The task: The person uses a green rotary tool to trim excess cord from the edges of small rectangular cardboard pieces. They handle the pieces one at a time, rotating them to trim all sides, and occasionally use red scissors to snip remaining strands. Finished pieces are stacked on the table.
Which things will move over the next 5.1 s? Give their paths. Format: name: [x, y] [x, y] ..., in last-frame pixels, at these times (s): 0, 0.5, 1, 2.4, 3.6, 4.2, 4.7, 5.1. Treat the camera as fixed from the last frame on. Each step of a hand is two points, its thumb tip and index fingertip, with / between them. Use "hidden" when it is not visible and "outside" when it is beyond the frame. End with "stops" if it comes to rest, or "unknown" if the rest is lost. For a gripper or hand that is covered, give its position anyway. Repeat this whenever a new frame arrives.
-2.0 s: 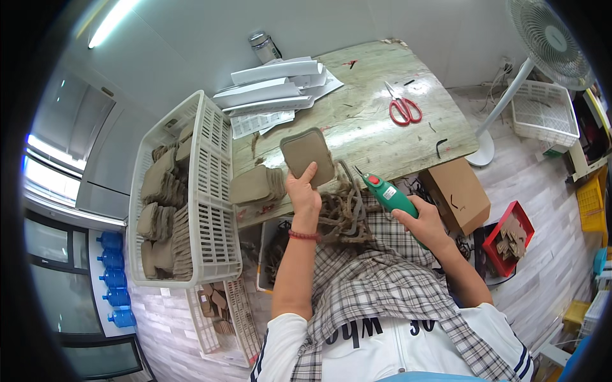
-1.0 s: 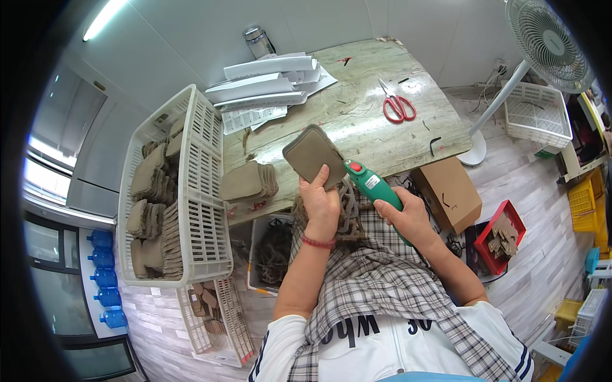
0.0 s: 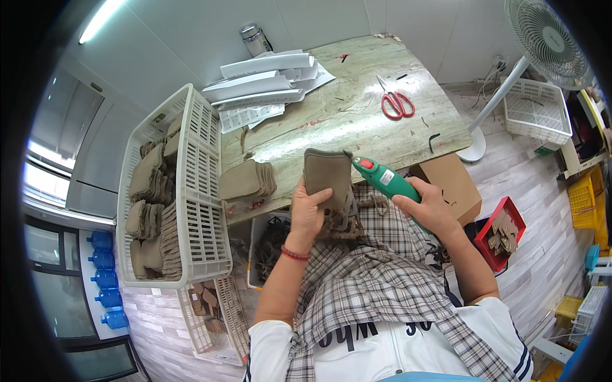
green electric trimming tool: [387, 181] [384, 199] [378, 201] [365, 213] [371, 191] [376, 181] [378, 166] [361, 151]
brown rectangular piece: [328, 178] [328, 195] [327, 212] [329, 232] [308, 163] [325, 176] [235, 179] [244, 192]
left hand: [331, 190]/[323, 167] [324, 209]/[323, 180] [318, 220]/[323, 196] [329, 221]/[331, 212] [319, 168]/[302, 158] [334, 185]/[325, 167] [233, 178]/[233, 166] [247, 198]/[255, 164]
right hand: [395, 200]/[398, 192] [392, 218]/[396, 200] [388, 219]/[391, 207] [377, 229]/[378, 212] [376, 208]/[382, 203] [379, 199]/[386, 193] [385, 179]/[395, 167] [370, 165]/[378, 147]

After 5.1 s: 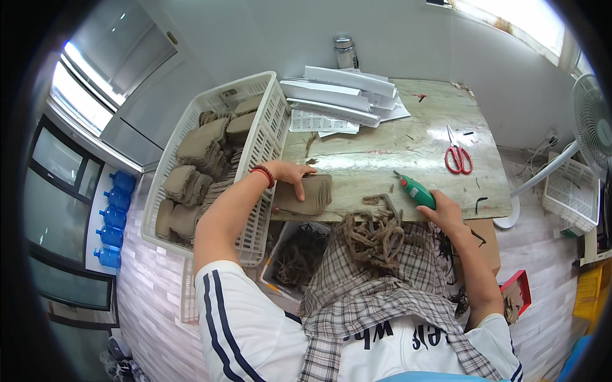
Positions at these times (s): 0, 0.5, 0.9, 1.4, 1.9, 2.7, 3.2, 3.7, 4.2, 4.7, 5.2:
green electric trimming tool: [418, 193] [415, 171] stops
stack of trimmed brown pieces: [306, 194] [314, 198] [317, 185] [319, 188] [201, 138] [227, 161] [236, 157] [237, 153] stops
left hand: [299, 201]/[315, 171] [308, 213]/[318, 176] [318, 200]/[314, 163] [320, 192]/[325, 170] [216, 145]/[210, 116] [227, 173]/[236, 139] [252, 137]/[248, 139] [245, 134]/[243, 134] [242, 121]/[244, 131] [242, 109]/[241, 104] [251, 108]/[245, 113]
right hand: [421, 208]/[432, 194] [416, 190]/[429, 168] [415, 190]/[432, 163] [421, 191]/[433, 161] [422, 192]/[434, 166] [423, 193]/[433, 168] [422, 193]/[432, 168] [422, 192]/[432, 169] [422, 193]/[432, 169] [423, 198]/[433, 171] [426, 203]/[435, 173]

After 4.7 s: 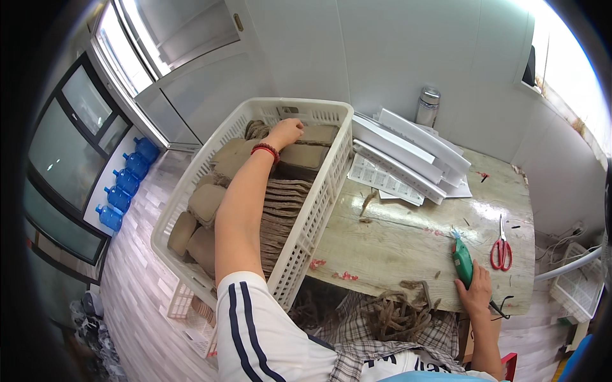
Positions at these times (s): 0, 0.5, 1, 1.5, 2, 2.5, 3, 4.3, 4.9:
stack of untrimmed brown pieces: [318, 135] [315, 136] [312, 138] [312, 140] [311, 140] [314, 132] [293, 92] [438, 239] [438, 239]
left hand: [302, 133]/[301, 127] [309, 132]/[299, 135] [313, 133]/[308, 138] [318, 136]/[317, 141] [315, 134]/[315, 139] [315, 130]/[314, 130] [265, 82]/[268, 82] [317, 142]/[318, 147] [316, 137]/[318, 136]

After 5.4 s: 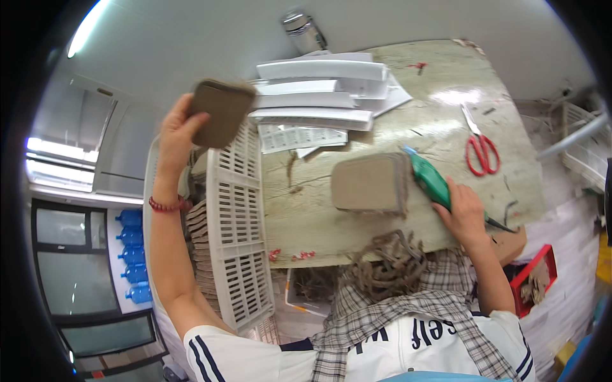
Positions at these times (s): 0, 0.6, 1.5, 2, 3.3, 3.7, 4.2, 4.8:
green electric trimming tool: [431, 181] [461, 239] [433, 285] [434, 285] [442, 294] [432, 292] [430, 294] [425, 304]
brown rectangular piece: [221, 114] [392, 216] [355, 234] [366, 242] [377, 271] [384, 281] [368, 294] [357, 302]
left hand: [204, 114]/[207, 100] [382, 225]/[380, 202] [363, 250]/[349, 232] [377, 256]/[363, 237] [369, 282]/[373, 260] [379, 291]/[384, 267] [362, 295]/[365, 280] [358, 294]/[355, 285]
right hand: [441, 207]/[451, 181] [458, 263]/[465, 249] [436, 306]/[440, 295] [435, 309]/[440, 290] [446, 314]/[454, 293] [436, 312]/[445, 292] [438, 312]/[442, 297] [434, 321]/[439, 301]

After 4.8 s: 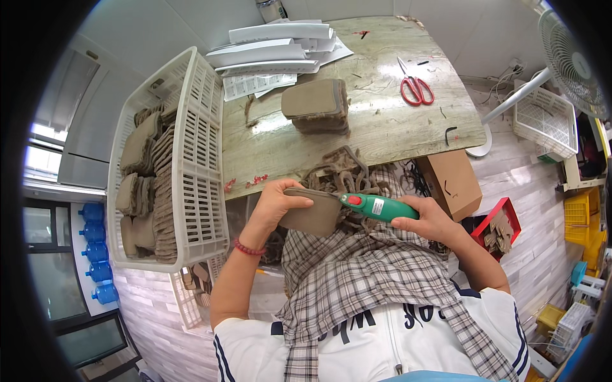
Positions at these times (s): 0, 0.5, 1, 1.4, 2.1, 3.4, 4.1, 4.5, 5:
green electric trimming tool: [380, 207] [369, 212] [375, 225] [375, 223] [375, 195] [367, 195] [395, 180] [396, 180] [390, 165]
brown rectangular piece: [311, 212] [323, 229] [327, 244] [334, 248] [295, 206] [315, 207] [275, 162] stops
brown rectangular piece: [312, 98] [312, 98] [312, 98] [312, 98] [312, 98] [312, 98] [312, 98] [317, 97] [280, 96]
left hand: [311, 202]/[307, 194] [327, 218]/[324, 199] [325, 233]/[329, 227] [334, 236]/[338, 229] [285, 206]/[276, 196] [309, 204]/[299, 192] [274, 127]/[263, 107] [300, 113]/[299, 84] [287, 111]/[275, 101]
right hand: [394, 225]/[395, 210] [385, 231]/[386, 211] [391, 241]/[391, 220] [394, 239]/[392, 215] [385, 215]/[388, 208] [378, 217]/[382, 205] [402, 199]/[405, 195] [402, 198]/[406, 197] [396, 188]/[399, 180]

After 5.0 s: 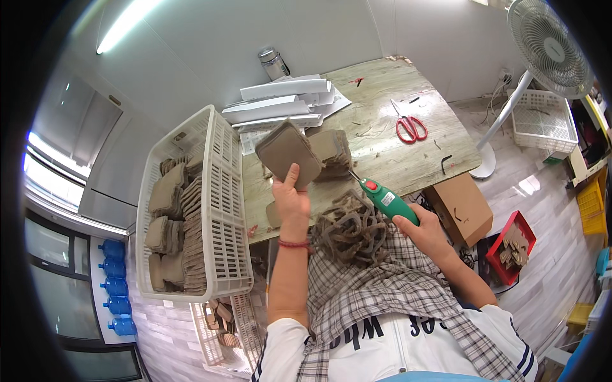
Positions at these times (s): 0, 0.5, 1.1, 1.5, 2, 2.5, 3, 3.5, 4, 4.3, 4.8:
green electric trimming tool: [389, 202] [383, 203] [386, 196] [394, 195] [405, 209] [396, 216] [398, 222] [393, 227] [387, 231] [381, 230] [389, 219]
brown rectangular piece: [288, 155] [311, 171] [334, 182] [346, 193] [343, 204] [353, 220] [340, 227] [329, 227] [340, 238] [345, 248] [278, 209]
left hand: [296, 165]/[286, 156] [325, 180]/[309, 170] [350, 193]/[337, 181] [358, 208]/[348, 192] [340, 221]/[339, 193] [348, 236]/[351, 208] [330, 231]/[331, 217] [322, 218]/[321, 212] [336, 227]/[337, 221] [342, 237]/[344, 229] [269, 206]/[264, 196]
right hand: [396, 221]/[399, 213] [391, 221]/[393, 218] [393, 215]/[396, 211] [402, 212]/[403, 211] [416, 225]/[416, 220] [405, 233]/[409, 222] [409, 235]/[410, 234] [405, 241]/[406, 236] [400, 245]/[402, 235] [394, 244]/[395, 236] [398, 232]/[401, 233]

